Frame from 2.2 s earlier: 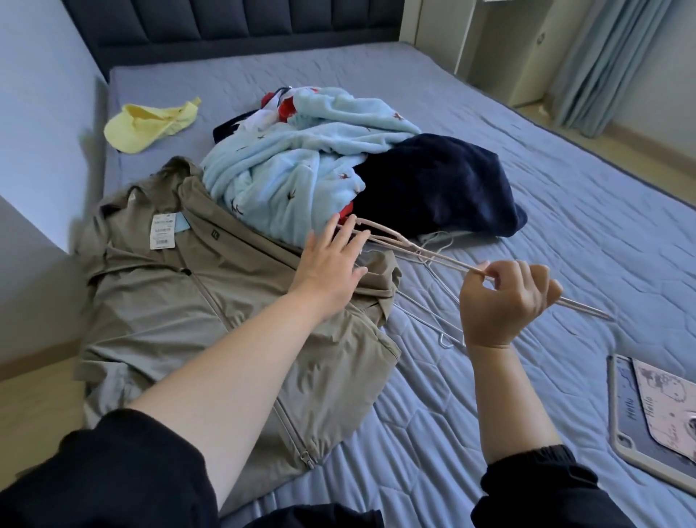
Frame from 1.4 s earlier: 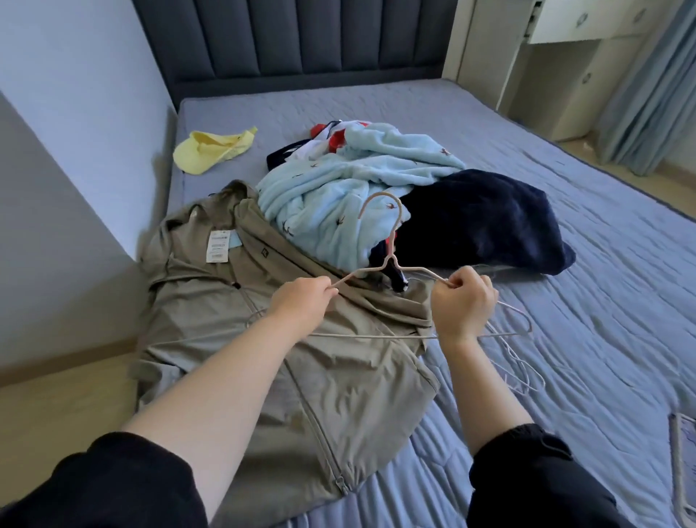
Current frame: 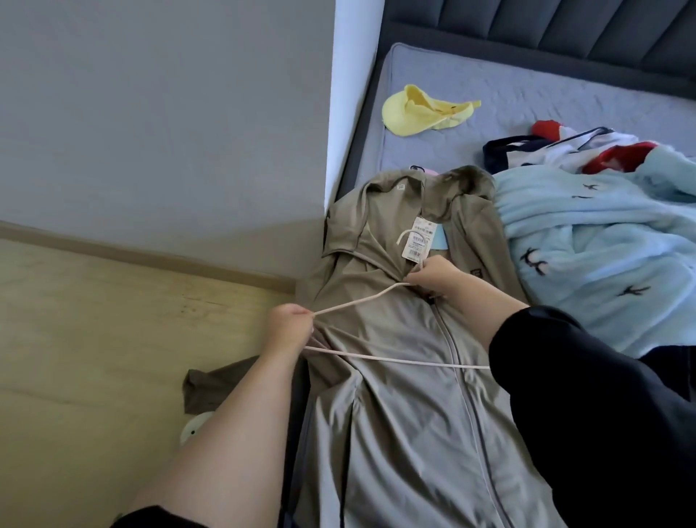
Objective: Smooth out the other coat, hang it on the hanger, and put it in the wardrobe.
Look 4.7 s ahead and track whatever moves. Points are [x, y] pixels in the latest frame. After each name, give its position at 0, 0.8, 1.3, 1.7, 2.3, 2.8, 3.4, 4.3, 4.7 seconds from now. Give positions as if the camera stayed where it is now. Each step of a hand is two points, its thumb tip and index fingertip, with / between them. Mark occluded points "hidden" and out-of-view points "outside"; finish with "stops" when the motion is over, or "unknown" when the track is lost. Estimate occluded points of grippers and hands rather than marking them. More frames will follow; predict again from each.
pink wire hanger: [411, 287] [421, 323] [509, 267] [534, 243] [402, 239] [357, 228] [316, 225] [311, 258] [311, 242]
khaki zip-up jacket: [430, 386] [432, 394] [453, 394] [450, 395] [400, 389] [402, 393] [399, 398] [426, 385] [422, 376]
left hand: [305, 322]/[317, 320] [369, 270]/[376, 280] [333, 263]/[341, 259] [304, 277]/[309, 273] [377, 320]/[400, 303] [323, 248]/[315, 262] [290, 252]/[287, 282] [282, 278]/[267, 310] [286, 266]/[256, 300]
right hand: [409, 281]/[414, 282] [412, 314]/[414, 322] [498, 220]/[512, 264] [539, 196]/[536, 233] [375, 222]/[374, 245] [336, 214]/[352, 247] [379, 291]/[405, 276] [493, 194]/[490, 199] [486, 152]/[479, 161]

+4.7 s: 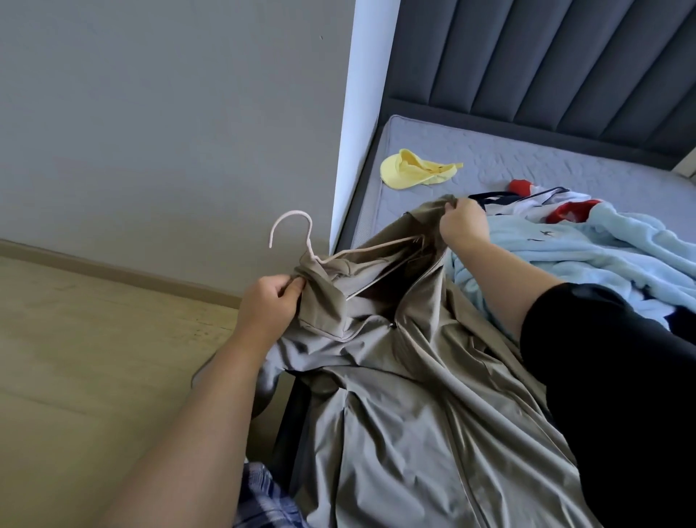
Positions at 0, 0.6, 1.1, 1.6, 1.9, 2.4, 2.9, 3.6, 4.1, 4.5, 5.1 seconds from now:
pink wire hanger: [321, 262] [279, 18] outside hidden outside outside outside hidden hidden [532, 137] [425, 221]
khaki zip-up jacket: [408, 386] [330, 272] outside outside outside outside [55, 151] outside outside [495, 362] [453, 365]
left hand: [301, 280]/[279, 303] [231, 1]/[223, 50] outside unknown
right hand: [452, 203]/[449, 210] outside unknown

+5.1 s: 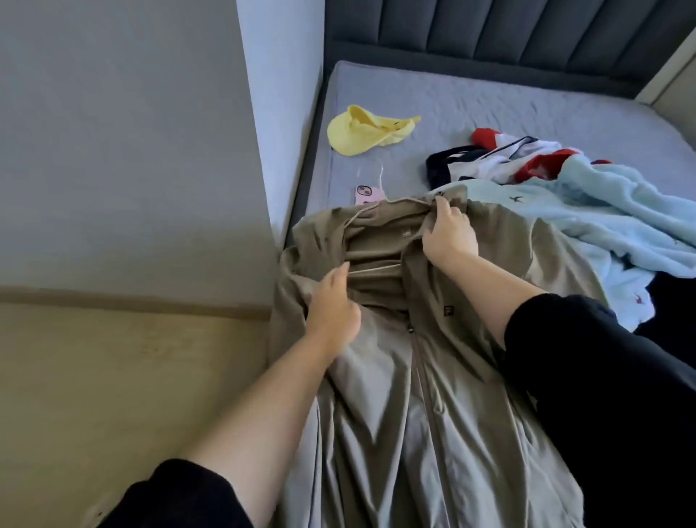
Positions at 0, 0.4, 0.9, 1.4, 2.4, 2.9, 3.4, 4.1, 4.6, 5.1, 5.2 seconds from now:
pink wire hanger: [378, 204] [379, 215] [379, 215] [379, 215] [379, 215] [379, 215] [239, 31] hidden hidden hidden hidden
khaki zip-up jacket: [424, 370] [431, 377] [428, 377] [424, 368] [420, 372] [414, 361] [354, 306] hidden hidden hidden hidden
left hand: [346, 301]/[343, 261] [369, 354]/[373, 337] [413, 359]/[388, 368] [388, 368]/[376, 380] [385, 370]/[372, 371] [359, 335]/[360, 309] [182, 84]/[187, 134] unknown
right hand: [431, 226]/[438, 199] [411, 339]/[405, 330] [408, 315]/[402, 316] [411, 248]/[407, 248] [445, 222]/[452, 204] [430, 213]/[439, 218] [415, 73]/[416, 83] unknown

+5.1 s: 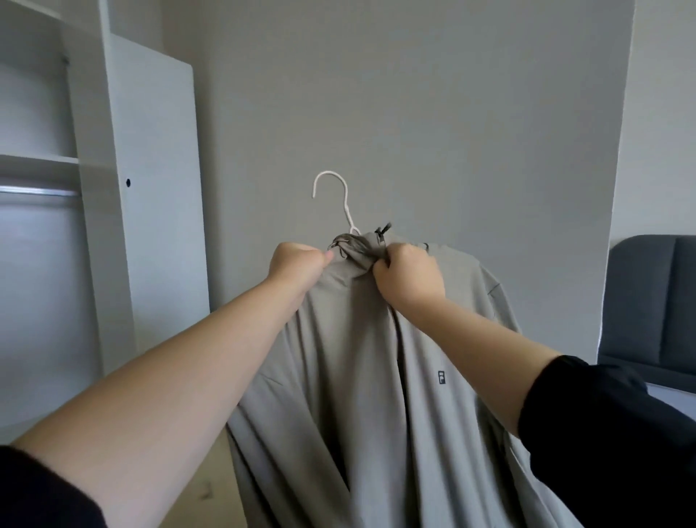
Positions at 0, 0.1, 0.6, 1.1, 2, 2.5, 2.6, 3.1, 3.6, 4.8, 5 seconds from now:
pink wire hanger: [355, 231] [329, 227] [325, 221] [351, 178] [353, 238] [366, 258] [368, 262] [352, 267] [333, 267] [218, 235] [170, 210]
khaki zip-up jacket: [381, 392] [361, 385] [350, 373] [357, 357] [359, 418] [357, 429] [349, 432] [336, 432] [345, 456] [219, 283] [184, 254]
left hand: [332, 251]/[329, 257] [309, 255]/[303, 260] [296, 261]/[300, 249] [312, 201]/[309, 190] [322, 261]/[323, 263] [329, 271]/[311, 289] [328, 273]/[313, 289] [318, 281]/[303, 302] [301, 283]/[289, 297] [190, 240]/[185, 238] [139, 219]/[138, 228]
right hand: [387, 260]/[390, 270] [376, 247]/[383, 260] [363, 283]/[361, 279] [424, 211]/[428, 228] [402, 260]/[419, 277] [422, 263]/[447, 291] [413, 286]/[435, 302] [410, 284]/[401, 297] [396, 291]/[421, 308] [261, 244]/[271, 248] [219, 213]/[232, 218]

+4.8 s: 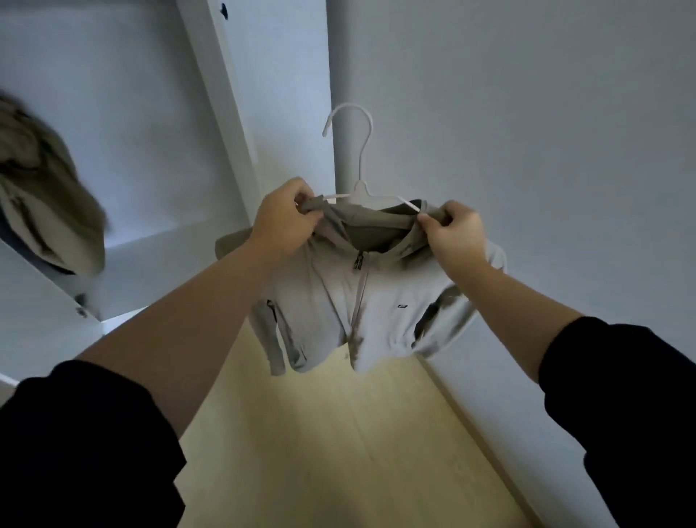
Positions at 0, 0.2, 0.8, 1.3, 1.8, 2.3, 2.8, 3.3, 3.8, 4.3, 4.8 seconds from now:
pink wire hanger: [360, 191] [265, 117] outside outside outside outside outside outside outside outside hidden
khaki zip-up jacket: [359, 288] [303, 244] [18, 212] [37, 148] [46, 95] outside outside outside outside outside hidden
left hand: [321, 208]/[314, 205] [252, 188]/[253, 195] outside outside [20, 78]/[23, 80] outside outside outside outside [67, 63]/[70, 35] [195, 155]/[210, 111]
right hand: [423, 214]/[437, 229] [365, 165]/[385, 179] [93, 105]/[130, 121] [52, 72]/[90, 92] [35, 40]/[69, 51] outside/[9, 42] outside outside [19, 83]/[16, 85] [107, 71]/[116, 56] [216, 160]/[241, 140]

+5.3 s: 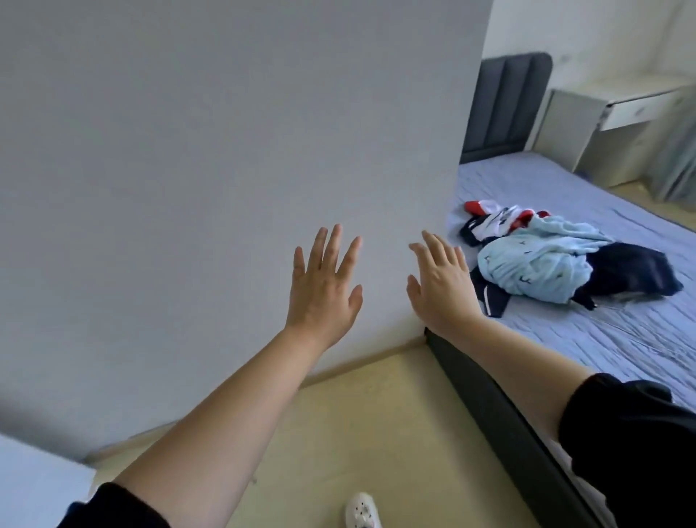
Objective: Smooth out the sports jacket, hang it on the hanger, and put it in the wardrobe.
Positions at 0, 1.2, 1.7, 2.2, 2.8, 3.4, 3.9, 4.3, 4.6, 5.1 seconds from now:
light blue fleece garment: [538, 259] [538, 259] [538, 259] [545, 256] [538, 263] [527, 278] [540, 282] [563, 282] [555, 293] [546, 293]
left hand: [358, 283]/[352, 237] [492, 230]/[488, 213] [496, 288]/[488, 275] [498, 313]/[493, 305] [519, 252]/[512, 241] [524, 257]/[514, 252] [531, 264]/[527, 267] [545, 277]/[545, 277] [543, 255]/[537, 253] [522, 263]/[516, 257]
right hand: [413, 275]/[413, 244] [512, 236]/[513, 223] [511, 284]/[516, 260] [526, 277]/[518, 266] [536, 255]/[533, 250] [545, 246]/[544, 251] [564, 262]/[564, 267] [562, 228]/[558, 231] [538, 268]/[535, 268] [527, 252]/[527, 245]

